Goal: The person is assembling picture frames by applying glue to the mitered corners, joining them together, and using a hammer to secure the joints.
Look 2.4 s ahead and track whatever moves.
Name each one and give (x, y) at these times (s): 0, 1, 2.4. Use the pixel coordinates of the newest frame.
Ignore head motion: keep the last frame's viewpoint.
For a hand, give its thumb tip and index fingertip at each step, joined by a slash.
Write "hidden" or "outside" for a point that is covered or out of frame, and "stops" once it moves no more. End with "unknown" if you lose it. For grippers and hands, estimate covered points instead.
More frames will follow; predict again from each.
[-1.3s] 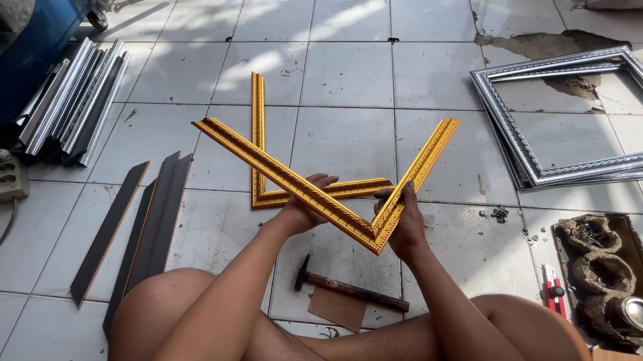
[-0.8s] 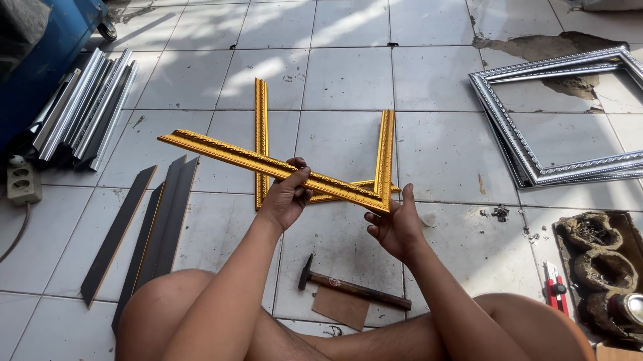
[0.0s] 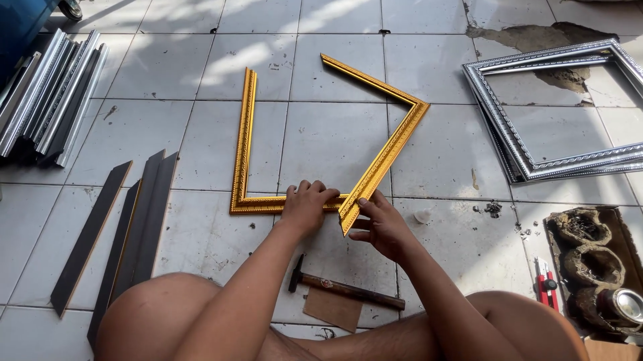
gold L-shaped frame half: (392, 150) (376, 147) (369, 145)
left hand: (318, 207)/(334, 190) (352, 245)/(342, 226) (348, 242)/(343, 224)
right hand: (361, 201)/(363, 190) (367, 222)/(375, 203) (363, 223)/(371, 228)

